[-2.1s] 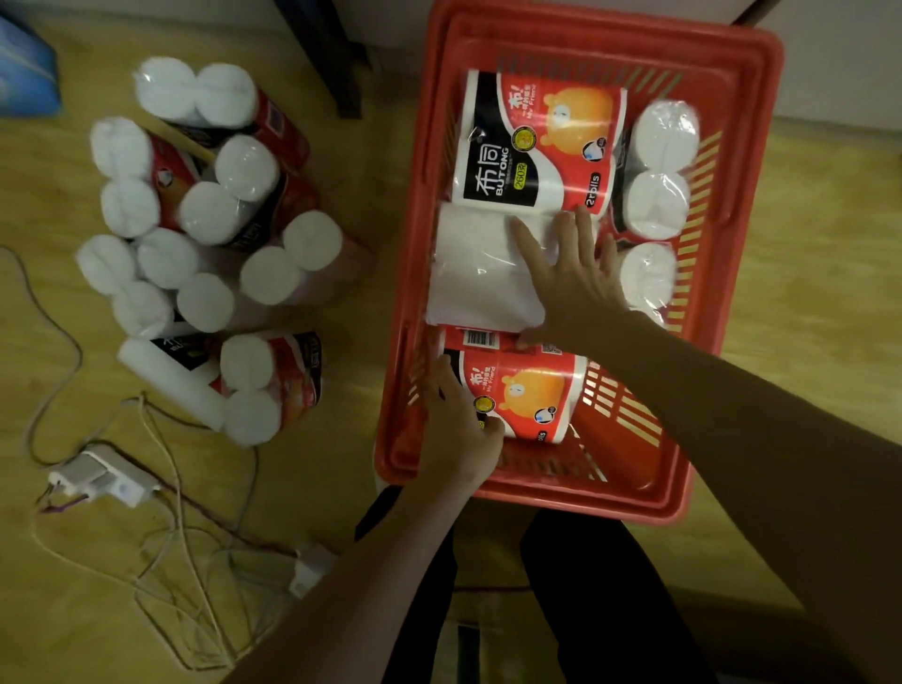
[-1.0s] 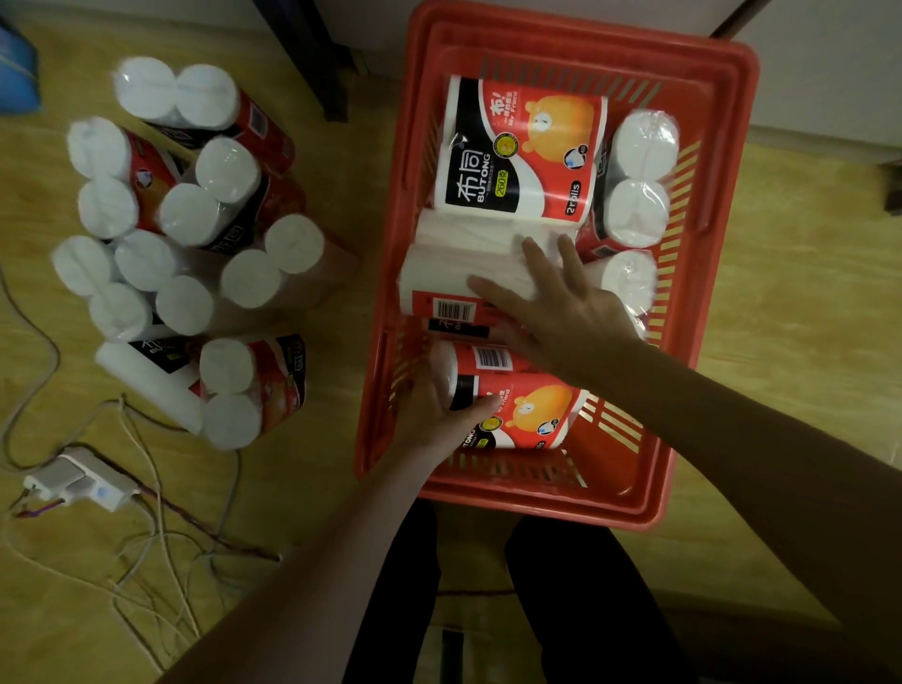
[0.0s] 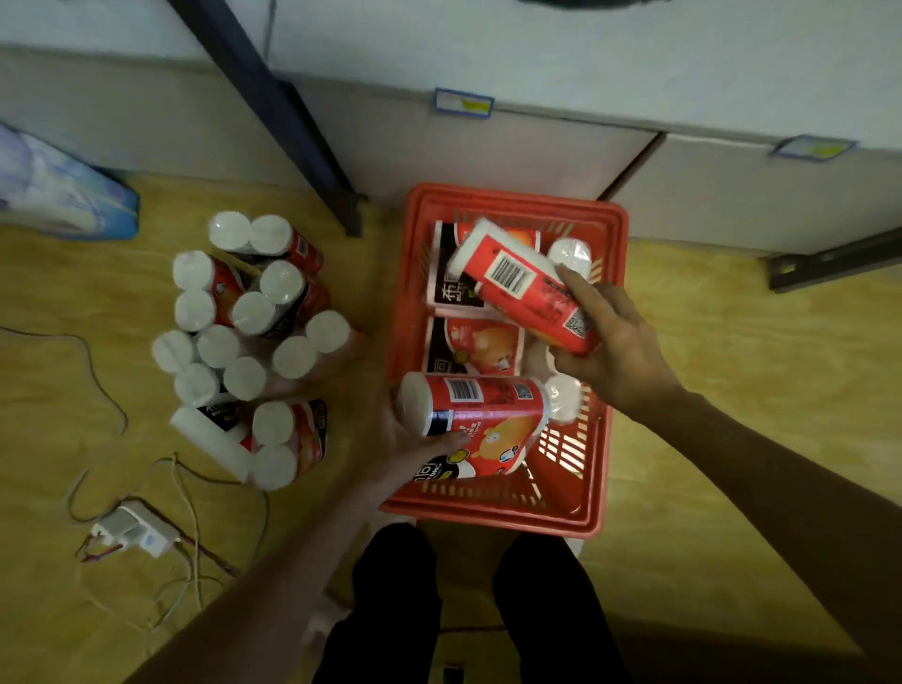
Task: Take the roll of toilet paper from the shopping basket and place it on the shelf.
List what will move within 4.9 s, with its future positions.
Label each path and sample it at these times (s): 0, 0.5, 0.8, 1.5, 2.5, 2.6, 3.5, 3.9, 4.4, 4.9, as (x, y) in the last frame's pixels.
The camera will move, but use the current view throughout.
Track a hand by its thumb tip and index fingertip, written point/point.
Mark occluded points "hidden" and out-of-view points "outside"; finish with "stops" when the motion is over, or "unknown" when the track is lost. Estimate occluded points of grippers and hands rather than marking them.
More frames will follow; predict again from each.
red and black toilet paper two-pack: (524, 286) outside hidden hidden hidden hidden hidden hidden hidden hidden
red and black toilet paper two-pack: (474, 423) (420, 206) hidden hidden hidden hidden hidden hidden hidden hidden
left hand: (460, 447)/(426, 399) (439, 83)/outside unknown
right hand: (552, 356)/(566, 266) (812, 135)/outside unknown

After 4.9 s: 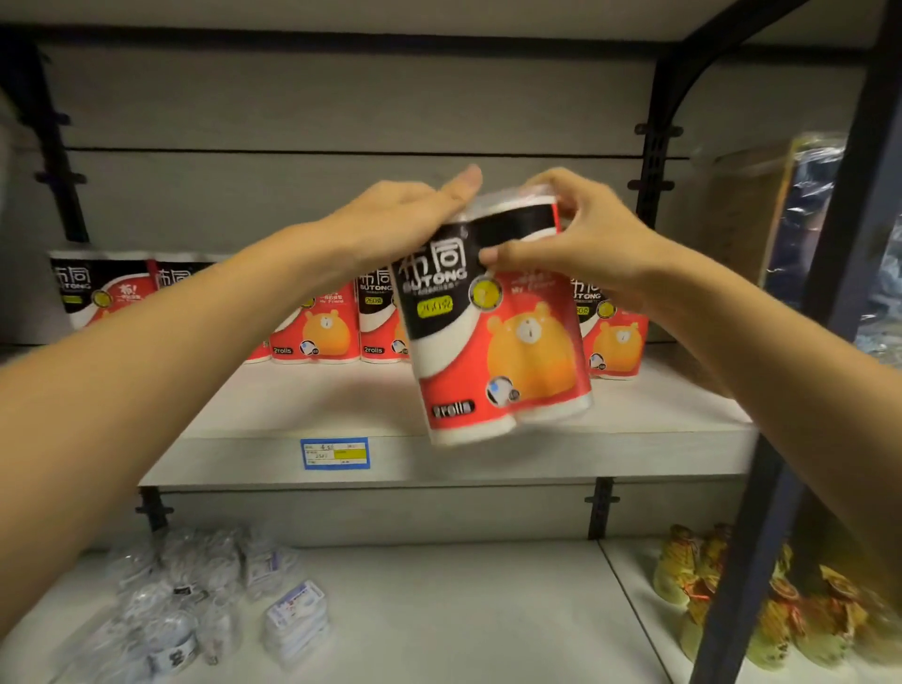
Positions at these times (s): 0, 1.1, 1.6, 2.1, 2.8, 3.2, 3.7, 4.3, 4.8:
red and black toilet paper two-pack: (493, 316) (501, 314) (499, 313) (510, 306) stops
left hand: (484, 163)/(469, 226) (408, 285)/(414, 322) (439, 290)/(443, 325) (367, 334)/(372, 372) outside outside outside outside outside
right hand: (485, 258)/(511, 212) (505, 284)/(534, 259) (508, 289)/(533, 244) (396, 312)/(407, 323) outside outside outside outside outside

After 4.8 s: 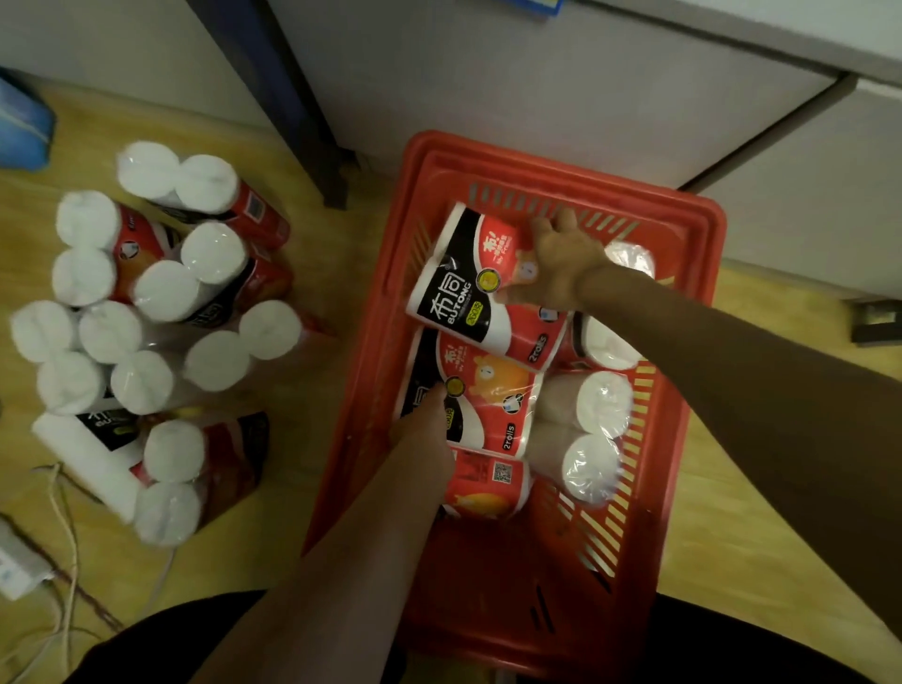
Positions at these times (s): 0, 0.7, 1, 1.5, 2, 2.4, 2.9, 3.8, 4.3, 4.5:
red and black toilet paper two-pack: (490, 286) (524, 267) (588, 242) (866, 209) hidden hidden hidden hidden hidden hidden
red and black toilet paper two-pack: (469, 392) (563, 431) hidden hidden hidden hidden hidden hidden hidden hidden
left hand: (453, 375)/(439, 411) (459, 375)/(436, 406) (460, 359)/(423, 394) (467, 354)/(404, 286) unknown
right hand: (493, 300)/(531, 232) (519, 297)/(565, 214) (584, 267)/(659, 194) outside unknown

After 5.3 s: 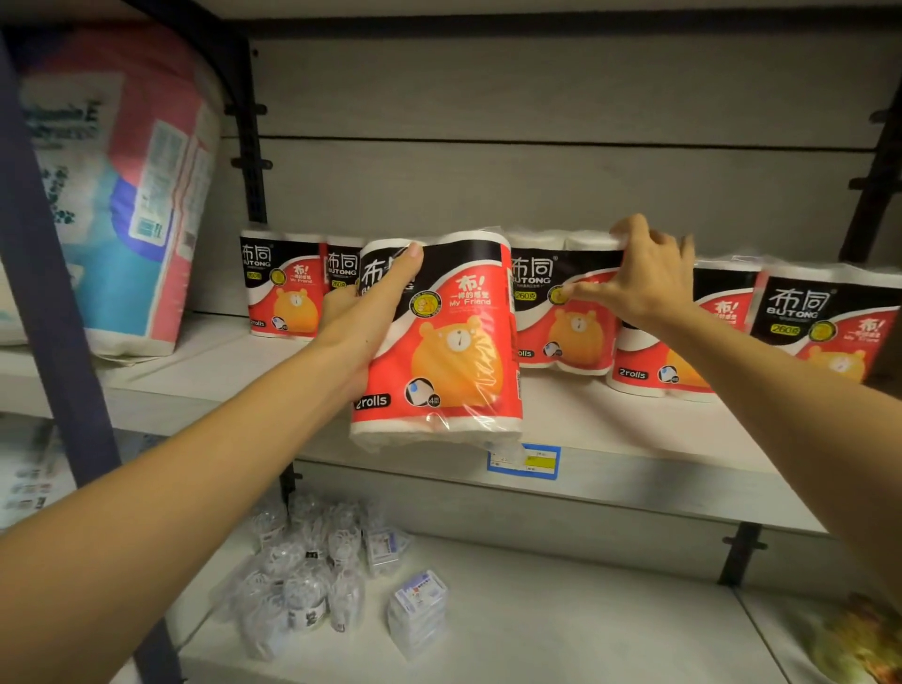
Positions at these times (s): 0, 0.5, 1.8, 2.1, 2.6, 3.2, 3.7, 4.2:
red and black toilet paper two-pack: (437, 338) (434, 334) (433, 279) (446, 287) (452, 306) stops
left hand: (428, 247)/(414, 286) (424, 245)/(403, 284) (349, 246)/(336, 273) (347, 268)/(345, 293) (336, 281)/(337, 302) (308, 270)/(315, 285) (202, 424)/(207, 438) outside
right hand: (557, 287)/(613, 237) (559, 311)/(601, 240) (437, 263)/(470, 222) (455, 265)/(485, 230) (461, 286)/(483, 237) (394, 269)/(407, 260) (237, 428)/(256, 427) outside

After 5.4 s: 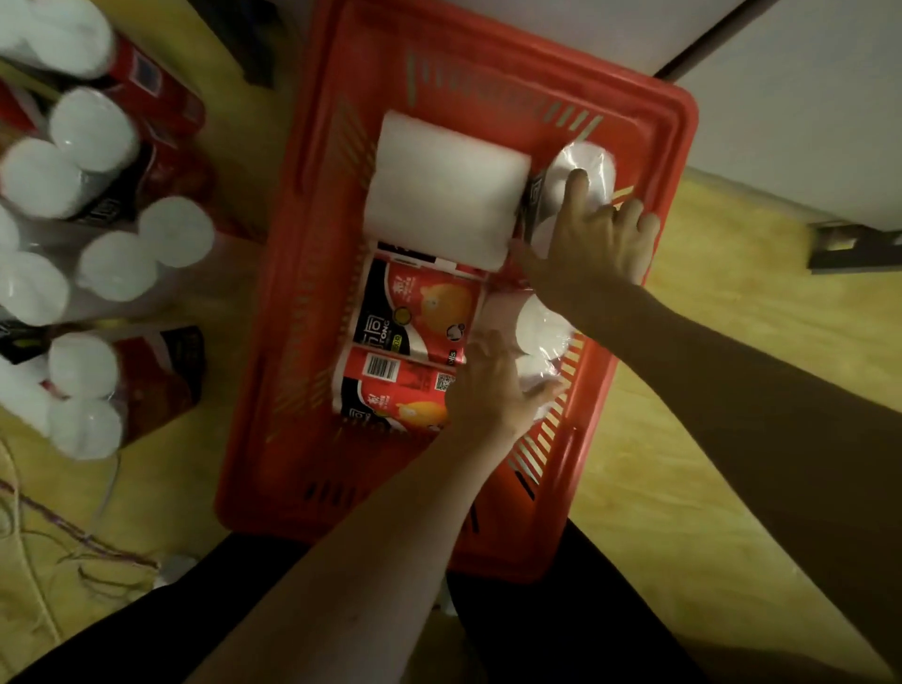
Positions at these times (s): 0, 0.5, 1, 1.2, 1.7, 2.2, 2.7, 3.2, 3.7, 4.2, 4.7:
red and black toilet paper two-pack: (567, 205) (555, 203) (574, 191) (591, 181) (894, 58) hidden hidden hidden hidden hidden hidden
red and black toilet paper two-pack: (533, 350) (522, 349) (518, 355) (523, 363) (461, 402) hidden hidden hidden hidden hidden hidden
left hand: (561, 381)/(497, 338) (520, 389)/(553, 347) (530, 407)/(540, 353) (537, 425)/(546, 372) (487, 581)/(509, 460) unknown
right hand: (516, 241)/(577, 188) (519, 237)/(587, 175) (529, 226)/(599, 151) (544, 209)/(629, 136) (766, 148)/outside unknown

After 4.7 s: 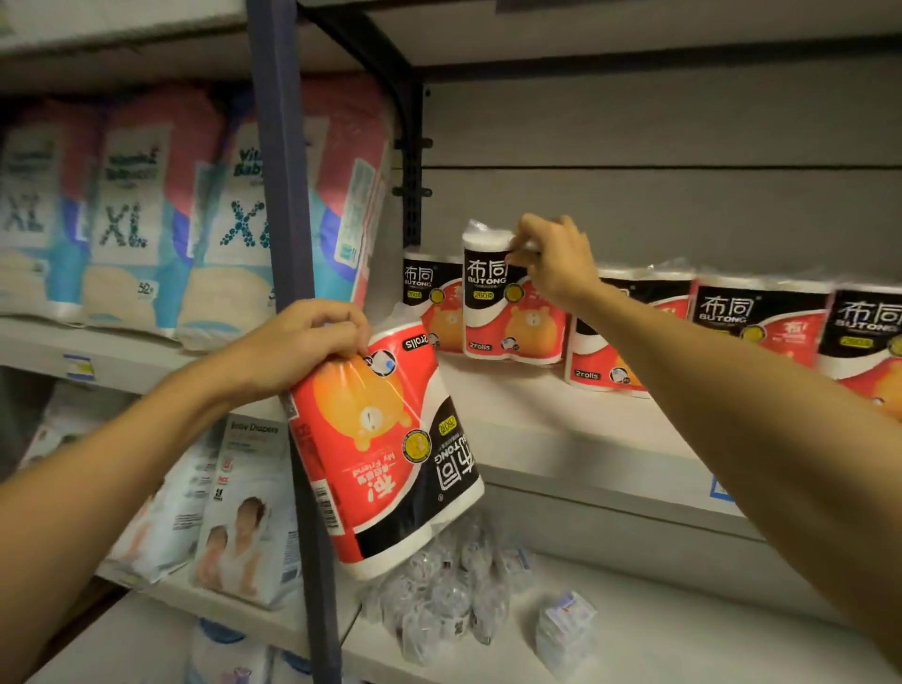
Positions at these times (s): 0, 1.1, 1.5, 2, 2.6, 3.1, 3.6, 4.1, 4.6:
red and black toilet paper two-pack: (514, 296) (431, 403) stops
red and black toilet paper two-pack: (385, 444) (398, 362) (419, 324) (432, 320) (401, 334) (437, 320) (426, 261) (416, 288) (422, 306)
left hand: (362, 348)/(365, 357) (324, 296)/(336, 300) (333, 314)/(299, 249) (369, 347)/(364, 329) (374, 346)/(354, 333) (399, 396)/(340, 375) (330, 369)/(333, 370) (341, 351)/(344, 358) (342, 347)/(341, 357)
right hand: (515, 250)/(518, 249) (520, 243)/(544, 227) (565, 194)/(567, 232) (573, 203)/(571, 253) (530, 252)/(563, 284) (456, 256)/(503, 254) (432, 215)/(484, 201) (411, 259)/(448, 238) (413, 277)/(440, 255)

